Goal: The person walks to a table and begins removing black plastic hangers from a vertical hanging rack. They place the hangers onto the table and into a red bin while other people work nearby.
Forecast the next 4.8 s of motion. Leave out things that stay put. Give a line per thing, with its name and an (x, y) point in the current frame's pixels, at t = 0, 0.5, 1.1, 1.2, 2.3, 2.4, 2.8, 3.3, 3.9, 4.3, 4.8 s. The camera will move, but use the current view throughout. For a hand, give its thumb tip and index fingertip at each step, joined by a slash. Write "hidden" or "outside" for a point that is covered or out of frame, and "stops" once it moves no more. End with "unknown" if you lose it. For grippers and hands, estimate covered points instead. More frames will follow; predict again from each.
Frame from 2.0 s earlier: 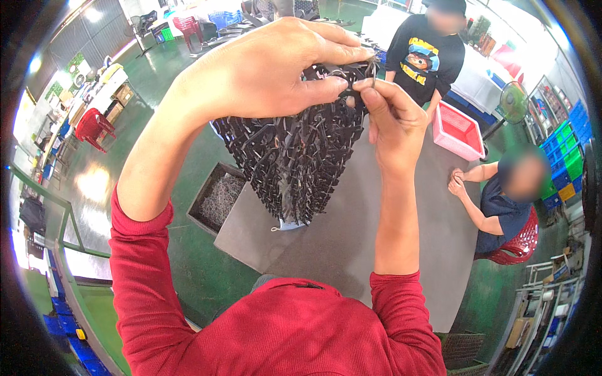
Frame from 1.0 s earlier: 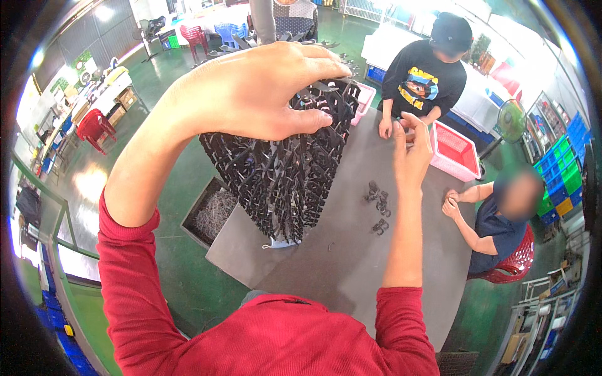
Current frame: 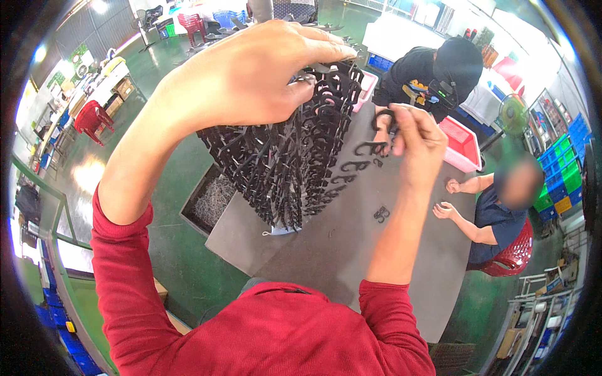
metal hanging rack with spoked discs: (275, 136) (282, 133) (275, 139) (273, 138) (279, 136) (278, 136) (277, 131) (284, 124) stops
string of black plastic hangers: (353, 169) (397, 190) hidden hidden hidden hidden hidden hidden hidden hidden hidden
string of black plastic hangers: hidden hidden (329, 146) (329, 147) (372, 208) hidden hidden hidden hidden hidden hidden
string of black plastic hangers: hidden hidden hidden hidden (331, 135) (328, 139) (333, 140) (390, 164) hidden hidden hidden
left hand: (301, 73)/(347, 49) (306, 90)/(349, 44) (308, 71)/(347, 55) (307, 70)/(349, 54) (315, 80)/(349, 54) (314, 70)/(347, 54) (312, 59)/(348, 46) (313, 68)/(354, 45) (324, 65)/(348, 48) (319, 61)/(348, 48) (320, 57)/(352, 47)
right hand: (398, 109)/(395, 106) (417, 117)/(428, 110) (343, 87)/(341, 82) (349, 86)/(344, 80) (366, 97)/(381, 84) (339, 89)/(356, 78) (353, 81)/(349, 77) (431, 109)/(429, 108) (344, 83)/(353, 73) (349, 80)/(348, 78) (354, 78)/(347, 74)

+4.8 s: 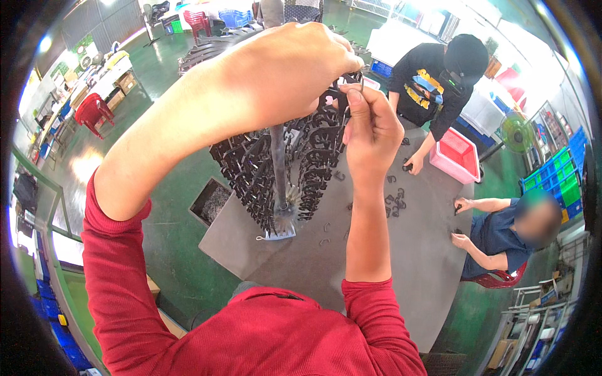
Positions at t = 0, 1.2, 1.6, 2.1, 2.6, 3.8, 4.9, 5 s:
string of black plastic hangers: (326, 155) (369, 209) hidden hidden hidden hidden hidden hidden
string of black plastic hangers: hidden (321, 151) (327, 157) (379, 179) (377, 209) hidden hidden hidden
string of black plastic hangers: hidden hidden hidden hidden (332, 148) (384, 177) hidden hidden
string of black plastic hangers: hidden hidden hidden hidden hidden hidden (333, 165) (340, 176)
left hand: (316, 70)/(352, 59) (322, 85)/(346, 58) (326, 76)/(348, 66) (314, 71)/(342, 55) (328, 86)/(352, 46) (305, 81)/(345, 63) (312, 73)/(351, 63) (310, 72)/(352, 63)
right hand: (352, 93)/(346, 88) (398, 107)/(405, 100) (349, 91)/(352, 86) (424, 116)/(420, 115) (390, 100)/(398, 91) (431, 117)/(427, 116) (363, 100)/(352, 94) (378, 111)/(368, 107)

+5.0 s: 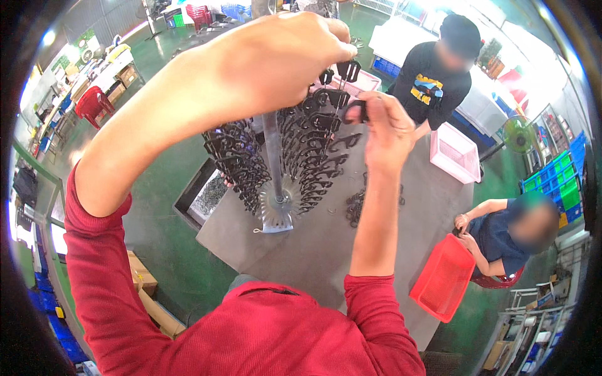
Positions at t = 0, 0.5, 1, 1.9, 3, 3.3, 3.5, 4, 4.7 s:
metal hanging rack with spoked discs: (270, 130) (269, 131) (274, 123) (266, 130) (260, 153) (256, 150) (254, 137) (255, 136) (263, 147)
string of black plastic hangers: (335, 162) (375, 190) hidden hidden hidden hidden hidden hidden hidden
string of black plastic hangers: hidden (324, 139) (325, 134) (373, 192) hidden hidden hidden hidden hidden
string of black plastic hangers: hidden hidden hidden hidden (300, 188) (334, 182) (348, 194) hidden hidden
string of black plastic hangers: hidden hidden hidden hidden hidden hidden hidden (310, 140) (318, 156)
left hand: (305, 58)/(348, 50) (305, 82)/(343, 42) (314, 60)/(341, 44) (308, 82)/(339, 40) (289, 61)/(326, 49) (274, 63)/(298, 36) (277, 75)/(305, 51) (299, 75)/(312, 42) (302, 62)/(342, 42)
right hand: (375, 100)/(365, 96) (404, 127)/(416, 120) (343, 64)/(351, 59) (405, 119)/(417, 114) (367, 84)/(353, 87) (386, 109)/(381, 107) (374, 151)/(381, 142) (318, 69)/(327, 60) (335, 76)/(332, 73)

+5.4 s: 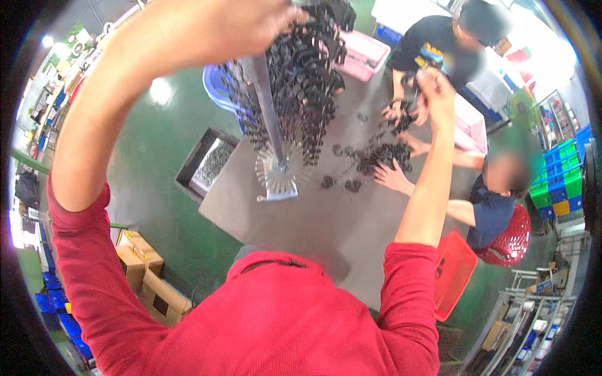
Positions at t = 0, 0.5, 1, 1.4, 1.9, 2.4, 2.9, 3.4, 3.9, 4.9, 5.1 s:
metal hanging rack with spoked discs: (262, 92) (258, 85) (259, 84) (272, 90) (264, 95) (257, 100) (264, 76) (266, 80) (250, 79) (248, 76) (252, 74)
string of black plastic hangers: hidden (320, 81) (310, 88) (320, 100) (308, 110) (354, 121) (373, 123) hidden hidden hidden hidden
string of black plastic hangers: hidden hidden hidden hidden hidden hidden (322, 78) (314, 87) (378, 120) hidden hidden
right hand: (417, 75)/(417, 74) (329, 15)/(342, 6) (328, 16)/(333, 14) (337, 11)/(331, 10) (355, 15)/(340, 15) (430, 64)/(421, 61) (415, 87)/(422, 79) (332, 31)/(344, 27) (425, 66)/(419, 63) (317, 19)/(321, 15) (332, 26)/(327, 24)

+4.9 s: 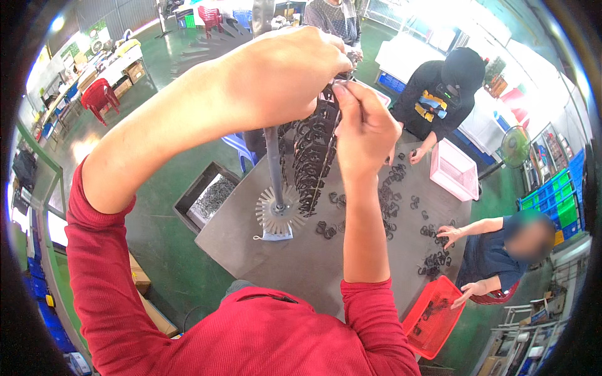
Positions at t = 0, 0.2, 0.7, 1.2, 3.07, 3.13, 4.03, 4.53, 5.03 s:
metal hanging rack with spoked discs: (272, 141) (275, 140) (294, 163) (280, 144) (279, 144) (279, 145) (276, 139) (284, 147) (275, 161)
string of black plastic hangers: (318, 150) (327, 150) (399, 204) hidden hidden hidden hidden hidden hidden
string of black plastic hangers: hidden hidden hidden (331, 150) (328, 164) (333, 165) hidden hidden hidden
string of black plastic hangers: hidden hidden hidden hidden hidden hidden (322, 146) (340, 162) (397, 199)
left hand: (316, 75)/(345, 63) (317, 72)/(348, 62) (317, 110)/(351, 70) (324, 86)/(345, 62) (314, 83)/(347, 65) (319, 81)/(351, 57) (330, 86)/(347, 38) (329, 78)/(337, 71) (291, 88)/(319, 49)
right hand: (339, 88)/(343, 83) (352, 97)/(348, 93) (432, 175)/(430, 174) (363, 117)/(377, 102) (348, 104)/(341, 98) (359, 109)/(351, 106) (334, 83)/(351, 74) (378, 90)/(368, 88) (453, 146)/(450, 148)

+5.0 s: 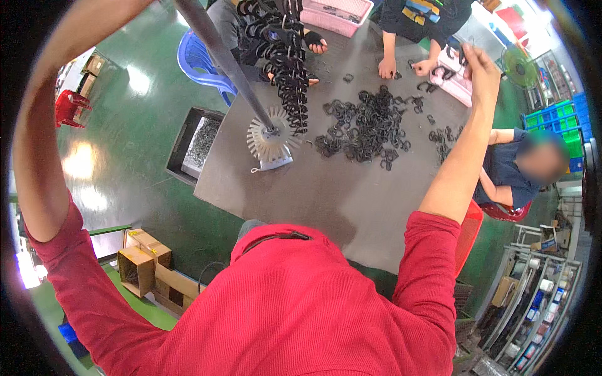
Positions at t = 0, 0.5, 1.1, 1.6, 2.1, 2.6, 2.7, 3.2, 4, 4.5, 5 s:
metal hanging rack with spoked discs: (226, 61) (217, 35) (224, 37) (227, 37) (218, 42) (208, 44) (209, 45) (222, 37) (242, 50) (217, 31) (222, 36)
string of black plastic hangers: hidden (290, 34) (302, 31) (311, 32) (278, 46) (364, 85) (380, 83) hidden hidden hidden hidden
string of black plastic hangers: hidden hidden hidden hidden hidden hidden hidden (295, 32) (354, 73) hidden hidden
string of black plastic hangers: hidden hidden hidden hidden hidden hidden hidden hidden (296, 54) (296, 54) (299, 35)
right hand: (465, 46)/(461, 48) outside outside outside outside (402, 33)/(403, 32) (411, 35)/(413, 35) outside outside outside outside

